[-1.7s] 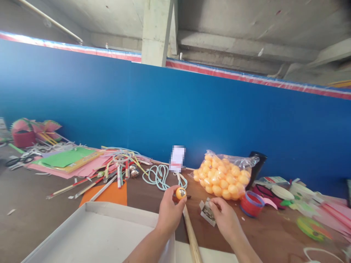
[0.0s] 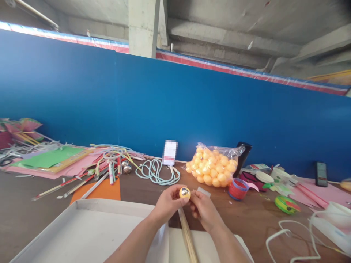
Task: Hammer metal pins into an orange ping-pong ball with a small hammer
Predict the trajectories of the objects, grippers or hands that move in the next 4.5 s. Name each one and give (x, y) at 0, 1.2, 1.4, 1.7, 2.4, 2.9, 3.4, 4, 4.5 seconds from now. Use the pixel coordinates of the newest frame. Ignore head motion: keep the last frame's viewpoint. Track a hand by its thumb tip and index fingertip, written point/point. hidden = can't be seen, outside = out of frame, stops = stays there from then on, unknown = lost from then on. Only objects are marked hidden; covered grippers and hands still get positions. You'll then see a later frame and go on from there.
right hand: (187, 191)/(188, 198) (196, 190)/(195, 189) (193, 192)/(191, 188) (194, 190)/(193, 192) (190, 194)/(190, 195) stops

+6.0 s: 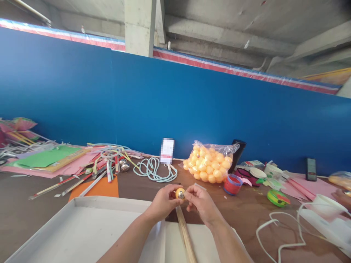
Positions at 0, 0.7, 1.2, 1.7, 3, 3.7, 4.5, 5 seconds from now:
orange ping-pong ball with metal cap: (180, 194) (169, 179) (163, 177) (160, 177) stops
small wooden-handled hammer: (184, 226) (180, 215) (186, 201) (181, 200) stops
left hand: (182, 201)/(183, 188) (173, 182)/(171, 173) (166, 178)/(162, 172) (164, 178)/(161, 174) stops
right hand: (185, 192)/(187, 195) (176, 217)/(181, 207) (182, 194)/(182, 191) (180, 197)/(178, 186) stops

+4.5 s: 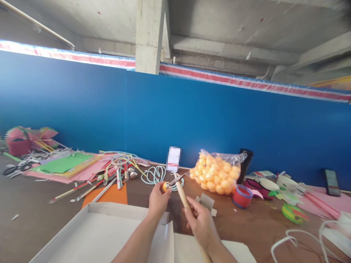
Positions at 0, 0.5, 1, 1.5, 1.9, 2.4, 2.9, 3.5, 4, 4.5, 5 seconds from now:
orange ping-pong ball with metal cap: (166, 187) (166, 187) (166, 187) (166, 188) (166, 188) (162, 183) (154, 181) (158, 181) (162, 182) (169, 186) (171, 187)
small wooden-handled hammer: (189, 211) (189, 210) (188, 211) (187, 211) (188, 212) (188, 221) (183, 229) stops
left hand: (170, 188)/(167, 184) (170, 188)/(166, 183) (169, 189)/(166, 184) (169, 190)/(166, 184) (169, 189)/(166, 184) (166, 183)/(161, 180) (158, 179)/(153, 177) (162, 180)/(157, 177) (166, 181)/(162, 178) (173, 186)/(169, 182) (175, 188)/(171, 184)
right hand: (186, 206)/(184, 196) (187, 206)/(184, 195) (186, 207)/(183, 196) (185, 208)/(182, 196) (186, 207)/(183, 196) (186, 213)/(181, 209) (182, 203)/(177, 201) (166, 205)/(162, 205) (175, 191)/(175, 191) (185, 188)/(185, 189) (186, 189)/(185, 191)

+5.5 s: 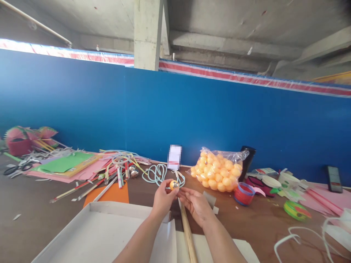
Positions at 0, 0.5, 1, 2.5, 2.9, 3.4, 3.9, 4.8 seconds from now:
orange ping-pong ball with metal cap: (174, 185) (177, 186) (181, 189) stops
left hand: (178, 188)/(175, 181) (182, 190)/(179, 181) (185, 194)/(182, 183) (183, 196)/(182, 183) stops
right hand: (184, 192)/(183, 189) (188, 184)/(186, 187) (188, 187)/(186, 189) stops

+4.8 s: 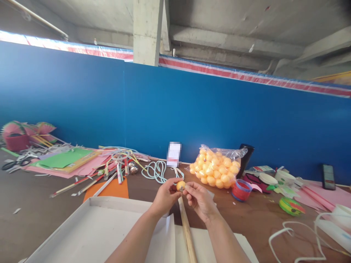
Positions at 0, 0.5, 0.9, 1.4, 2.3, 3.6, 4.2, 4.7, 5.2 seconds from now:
orange ping-pong ball with metal cap: (181, 186) (181, 187) (182, 187) (181, 187) (180, 185) (177, 183) (168, 180) stops
small wooden-handled hammer: (185, 223) (185, 223) (185, 223) (185, 223) (185, 223) (185, 223) (195, 210) (191, 207) (194, 207)
left hand: (183, 193)/(182, 181) (182, 193)/(182, 180) (182, 194)/(183, 181) (182, 194)/(182, 182) (182, 192)/(181, 178) (179, 187)/(178, 177) (172, 181)/(168, 175) stops
right hand: (187, 185)/(186, 187) (187, 186)/(186, 188) (187, 187)/(187, 188) (187, 186)/(187, 188) (189, 182)/(187, 187) (184, 192)/(185, 195) (187, 196)/(187, 193) (184, 196)/(183, 184) (188, 195)/(186, 184)

